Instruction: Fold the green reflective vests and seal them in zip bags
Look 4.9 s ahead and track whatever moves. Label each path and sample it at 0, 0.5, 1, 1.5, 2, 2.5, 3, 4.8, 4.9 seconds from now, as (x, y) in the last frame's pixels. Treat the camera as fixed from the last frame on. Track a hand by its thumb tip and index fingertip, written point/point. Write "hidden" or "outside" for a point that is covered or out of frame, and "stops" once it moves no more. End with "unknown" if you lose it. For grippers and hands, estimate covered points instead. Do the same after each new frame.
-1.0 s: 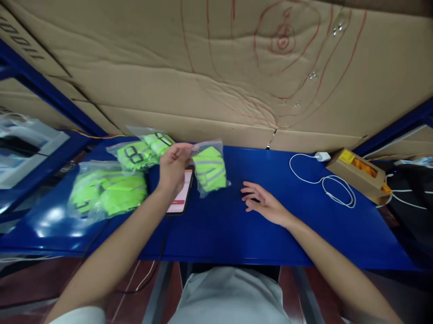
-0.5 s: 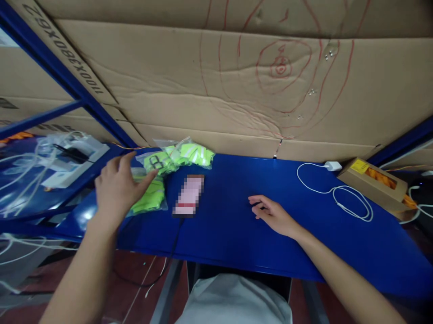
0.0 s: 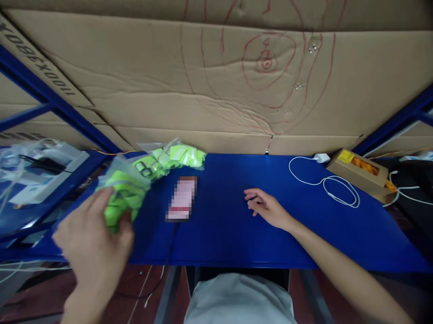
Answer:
green reflective vest: (212, 186) (253, 181) (250, 182) (250, 183) (248, 183) (251, 184) (244, 175) (265, 158) (265, 158)
green reflective vest: (110, 200) (110, 200) (110, 200) (110, 200) (110, 200) (110, 200) (110, 200) (196, 187) (233, 189)
clear zip bag: (216, 185) (257, 180) (250, 187) (250, 188) (249, 187) (253, 186) (243, 176) (321, 176) (320, 176)
clear zip bag: (110, 199) (110, 199) (110, 199) (110, 199) (110, 199) (110, 199) (110, 199) (203, 184) (239, 189)
right hand: (248, 202)/(244, 194) (269, 185)/(270, 184) (252, 205)/(253, 203) (251, 206)/(254, 204) (253, 204)/(252, 204) (254, 203)/(257, 207) (265, 176)/(259, 174) (304, 164)/(302, 163) (270, 174)/(267, 174)

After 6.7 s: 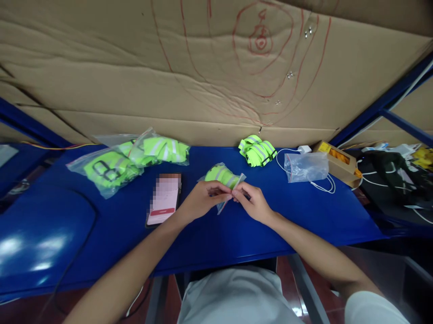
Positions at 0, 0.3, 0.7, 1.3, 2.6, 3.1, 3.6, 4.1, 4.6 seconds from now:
green reflective vest: (221, 177) (221, 176) (219, 177) (225, 146) (222, 150) stops
green reflective vest: (110, 169) (110, 169) (110, 169) (110, 169) hidden (224, 175) (229, 183) (225, 183) (223, 182)
clear zip bag: (223, 184) (224, 178) (218, 180) (218, 145) (313, 160) (312, 155) stops
clear zip bag: (106, 169) (106, 169) (106, 169) (106, 169) hidden (224, 177) (231, 187) (228, 187) (226, 187)
left hand: (232, 196)/(231, 194) (228, 191)/(229, 193) (206, 176)/(205, 173) (196, 161)/(193, 157) unknown
right hand: (233, 193)/(234, 197) (234, 193)/(235, 198) (231, 198)/(235, 205) (240, 137)/(240, 136) (287, 158)/(291, 147) (246, 180)/(244, 184) (240, 195)/(241, 198) (235, 198)/(238, 202) (234, 203)/(238, 202)

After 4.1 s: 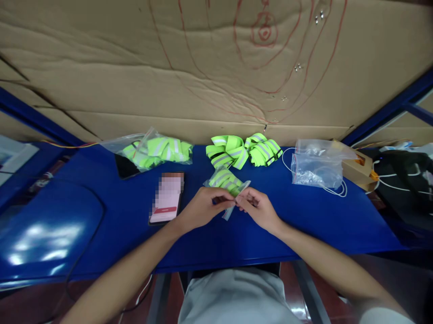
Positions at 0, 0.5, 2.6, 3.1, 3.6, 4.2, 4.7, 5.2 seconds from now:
green reflective vest: (227, 184) (224, 183) (211, 175) (208, 175) (208, 178) (269, 175) stops
clear zip bag: (229, 188) (226, 189) (206, 176) (202, 177) (205, 180) (282, 88) (324, 149) (326, 150)
left hand: (235, 203)/(234, 205) (233, 205)/(235, 206) (190, 162)/(188, 166) (187, 163)/(186, 165) (190, 167)/(191, 163) (207, 174)/(210, 167) (239, 210)/(249, 189) (176, 158)/(181, 149)
right hand: (236, 200)/(239, 203) (234, 205)/(239, 204) (241, 152)/(232, 153) (223, 146)/(229, 146) (232, 172)/(234, 163) (301, 73)/(298, 78) (354, 147)/(360, 137) (273, 173)/(269, 162)

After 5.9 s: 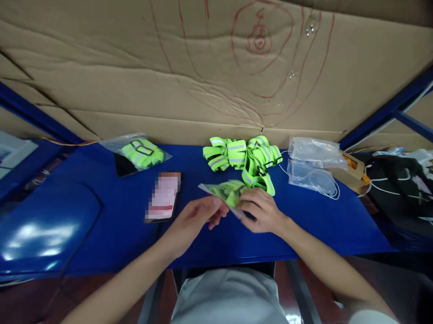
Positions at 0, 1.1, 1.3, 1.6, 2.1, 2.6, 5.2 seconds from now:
green reflective vest: (231, 193) (241, 195) (240, 197) (240, 198) (238, 194) (222, 189) (240, 160)
green reflective vest: (142, 153) (142, 153) (142, 153) (142, 153) (142, 153) (142, 153) (239, 244)
clear zip bag: (227, 195) (240, 208) (240, 210) (241, 210) (235, 202) (217, 193) (311, 163)
clear zip bag: (136, 151) (136, 151) (136, 151) (136, 151) (136, 151) (136, 151) (251, 255)
left hand: (224, 204)/(228, 214) (234, 217)/(237, 220) (237, 221)/(233, 216) (243, 222)/(238, 218) (221, 205)/(220, 208) (197, 200)/(195, 197) (258, 309)/(257, 312)
right hand: (243, 212)/(236, 211) (234, 215)/(234, 213) (234, 217)/(236, 216) (236, 214)/(238, 215) (246, 205)/(250, 207) (247, 181)/(244, 178) (260, 248)/(249, 228)

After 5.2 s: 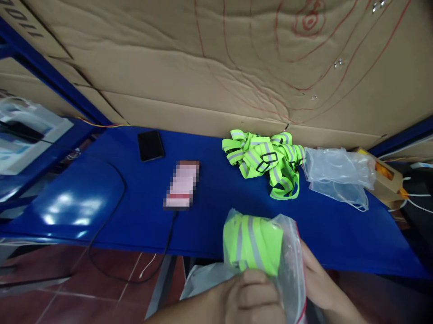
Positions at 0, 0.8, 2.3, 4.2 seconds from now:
green reflective vest: (253, 243) (247, 220) (260, 222) (259, 152)
clear zip bag: (265, 257) (251, 223) (268, 236) hidden
left hand: (281, 318)/(279, 320) (268, 261)/(274, 254) (262, 245)/(263, 248) (250, 216)/(254, 203)
right hand: (283, 253)/(269, 229) (272, 238)/(273, 239) (276, 259)/(278, 275) unknown

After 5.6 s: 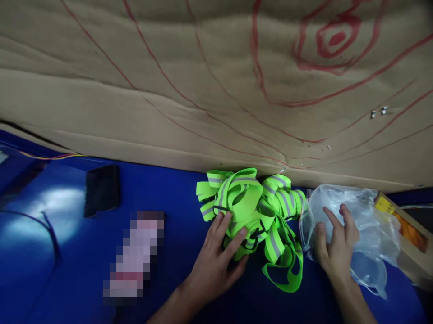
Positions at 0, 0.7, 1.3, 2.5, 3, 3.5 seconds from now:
green reflective vest: (242, 209) (239, 215) (239, 231) (247, 231) (244, 240) (225, 230)
clear zip bag: (352, 225) (353, 227) (359, 232) (356, 247) (372, 267) (372, 267)
left hand: (238, 251)/(246, 230) (236, 251)/(230, 225) (241, 249)/(215, 213) (228, 259)/(236, 232) (227, 276)/(231, 242) (221, 207)/(222, 189)
right hand: (320, 227)/(327, 209) (315, 228)/(323, 214) (319, 227)/(322, 208) (307, 241)/(307, 219) (311, 265)/(315, 242) (241, 265)/(241, 209)

